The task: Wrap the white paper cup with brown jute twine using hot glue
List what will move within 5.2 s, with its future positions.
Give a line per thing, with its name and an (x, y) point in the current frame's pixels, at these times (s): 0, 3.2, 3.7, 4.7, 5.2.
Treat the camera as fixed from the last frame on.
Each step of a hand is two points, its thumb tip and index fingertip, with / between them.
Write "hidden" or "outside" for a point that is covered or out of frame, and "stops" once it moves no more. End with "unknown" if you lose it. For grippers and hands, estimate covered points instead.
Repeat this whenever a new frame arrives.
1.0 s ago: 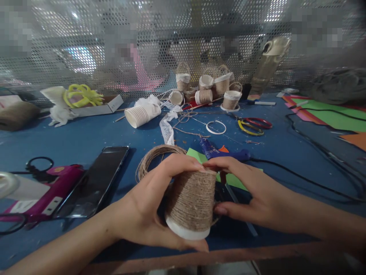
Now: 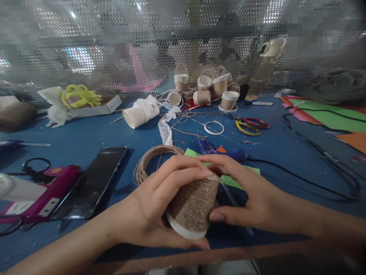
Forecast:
paper cup wrapped in jute twine: (193, 203) (173, 185) (180, 189) (191, 174) (196, 173)
left hand: (204, 248)/(214, 176) (188, 228)/(178, 155) (190, 215)/(192, 172) (185, 190)/(187, 149) (190, 197)/(188, 149)

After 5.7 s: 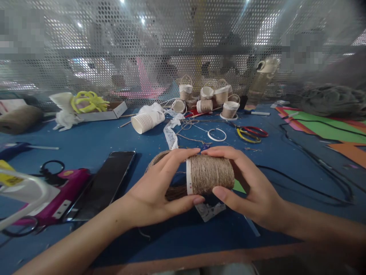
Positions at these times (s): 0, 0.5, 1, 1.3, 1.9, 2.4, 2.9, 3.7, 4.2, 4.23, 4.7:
paper cup wrapped in jute twine: (209, 176) (209, 175) (208, 174) (208, 174) (207, 174) (207, 175) (206, 177) (205, 179) (204, 182) stops
left hand: (199, 196)/(200, 152) (195, 195)/(200, 153) (193, 193)/(199, 154) (192, 192)/(199, 155) (192, 191)/(199, 155) (192, 192)/(200, 155) (193, 196)/(202, 158) (195, 199)/(202, 160) (194, 201)/(201, 163) stops
right hand: (210, 189)/(208, 157) (211, 191)/(208, 158) (210, 190)/(207, 158) (210, 190)/(208, 158) (210, 190)/(208, 159) (211, 190)/(208, 161) (208, 191)/(206, 161) (207, 195)/(203, 162) (207, 195)/(201, 164) stops

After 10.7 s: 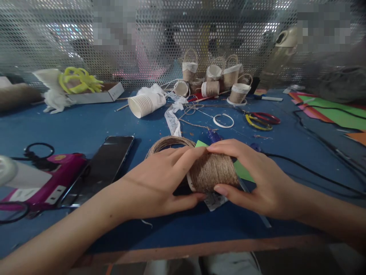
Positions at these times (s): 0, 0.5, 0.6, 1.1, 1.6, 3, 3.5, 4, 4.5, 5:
left hand: (203, 194)/(207, 153) (201, 194)/(206, 154) (201, 195)/(206, 154) (203, 195)/(207, 155) (202, 193)/(206, 158) (201, 194)/(205, 158) (200, 195)/(203, 161) stops

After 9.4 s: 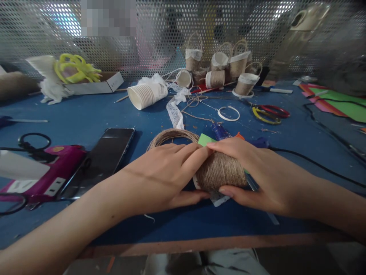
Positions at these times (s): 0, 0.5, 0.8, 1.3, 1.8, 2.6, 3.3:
paper cup wrapped in jute twine: (218, 171) (218, 171) (218, 171) (219, 171) (218, 170) (209, 143) (199, 140)
blue hot glue gun: (222, 134) (222, 134) (222, 134) (222, 134) (222, 134) (222, 134) (235, 145)
left hand: (207, 193)/(205, 156) (207, 193)/(205, 157) (207, 192)/(206, 156) (207, 193)/(206, 157) (208, 192)/(209, 153) (207, 156)/(206, 140) (207, 160)/(200, 135)
right hand: (220, 186)/(205, 148) (219, 187)/(204, 148) (220, 186)/(206, 148) (221, 188)/(206, 148) (219, 186)/(207, 147) (224, 163)/(217, 125) (248, 140)/(231, 128)

